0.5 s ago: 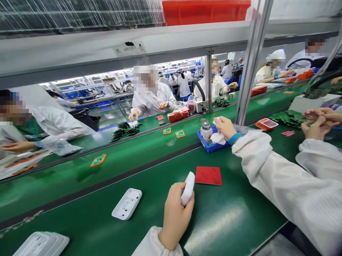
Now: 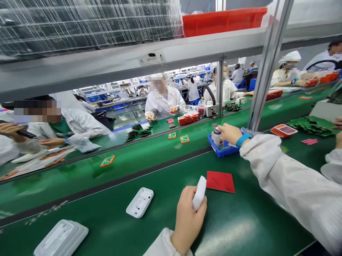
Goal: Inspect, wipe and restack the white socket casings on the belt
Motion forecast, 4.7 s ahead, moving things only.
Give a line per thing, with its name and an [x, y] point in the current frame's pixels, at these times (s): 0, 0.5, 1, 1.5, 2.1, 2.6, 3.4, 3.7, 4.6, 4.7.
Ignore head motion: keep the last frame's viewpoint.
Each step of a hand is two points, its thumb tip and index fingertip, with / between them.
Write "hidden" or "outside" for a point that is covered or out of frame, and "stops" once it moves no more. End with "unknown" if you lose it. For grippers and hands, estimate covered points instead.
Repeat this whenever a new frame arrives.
white socket casing: [199, 193] [194, 192] [204, 202] [206, 202] [207, 204] [208, 205] [208, 206] [208, 206] [206, 207] [205, 210]
white wiping cloth: [219, 129] [217, 133] [212, 204] [214, 207] [215, 210] [216, 212] [215, 211] [215, 211] [216, 216] [216, 197]
left hand: [203, 196]/[202, 196] [199, 195]/[198, 195] [210, 206]/[209, 207] [210, 209]/[208, 209] [211, 212]/[212, 208] [212, 213]/[212, 211] [211, 213]/[213, 210] [211, 212]/[212, 211] [212, 216]/[211, 201] [212, 216]/[211, 203]
right hand: [221, 134]/[220, 131] [220, 141]/[216, 138] [211, 201]/[213, 212] [213, 204]/[213, 213] [217, 209]/[216, 221] [217, 212]/[218, 223] [217, 209]/[215, 221] [217, 210]/[216, 222] [218, 214]/[215, 224] [218, 200]/[215, 211]

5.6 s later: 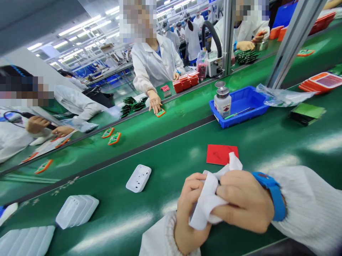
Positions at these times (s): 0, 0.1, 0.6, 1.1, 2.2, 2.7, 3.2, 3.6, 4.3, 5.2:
white socket casing: [203, 201] [203, 200] [205, 209] [208, 210] [209, 211] [209, 211] [210, 211] [209, 212] [208, 211] [186, 182]
white wiping cloth: [216, 201] [213, 212] [226, 210] [228, 212] [231, 213] [230, 213] [233, 214] [230, 214] [230, 212] [211, 165]
left hand: [214, 208]/[213, 194] [219, 213]/[213, 194] [217, 213]/[214, 204] [218, 217]/[218, 204] [219, 220]/[219, 203] [220, 223]/[219, 205] [218, 223]/[218, 206] [219, 223]/[218, 206] [220, 223]/[217, 206] [169, 177]/[179, 168]
right hand: [220, 208]/[206, 211] [218, 214]/[206, 212] [219, 207]/[221, 217] [222, 210]/[225, 222] [222, 213]/[228, 223] [222, 212]/[223, 224] [221, 213]/[225, 225] [221, 214]/[223, 225] [219, 207]/[224, 216] [211, 190]/[199, 165]

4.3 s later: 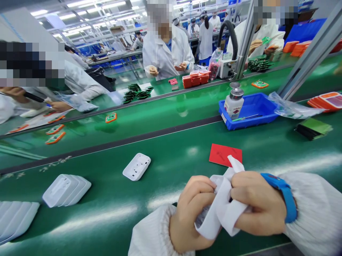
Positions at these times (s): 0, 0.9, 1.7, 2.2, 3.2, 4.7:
white socket casing: [213, 208] [192, 176] [193, 161] [188, 163] [176, 156] [40, 194]
white wiping cloth: [231, 212] [214, 164] [210, 161] [203, 171] [228, 142] [251, 116]
red card: [226, 155] [226, 155] [226, 155] [226, 155] [226, 155] [241, 148]
left hand: [223, 221]/[225, 203] [175, 168]/[185, 161] [184, 160]/[188, 152] [190, 164]/[189, 155] [176, 163]/[176, 153] [57, 185]/[29, 194]
right hand: [232, 204]/[231, 214] [218, 187]/[206, 161] [214, 174]/[203, 161] [212, 174]/[196, 169] [227, 143]/[223, 129] [244, 162]/[218, 148]

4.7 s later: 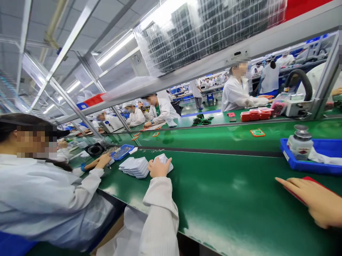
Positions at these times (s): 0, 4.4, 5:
red card: [305, 185] [261, 188] [260, 187]
right hand: [313, 210]/[273, 178] [255, 200]/[250, 177] [255, 200]/[250, 177]

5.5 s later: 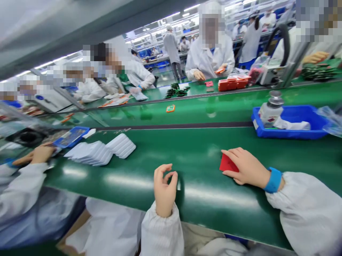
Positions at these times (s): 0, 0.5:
left hand: [175, 174]/[170, 168] [123, 238]/[111, 239]

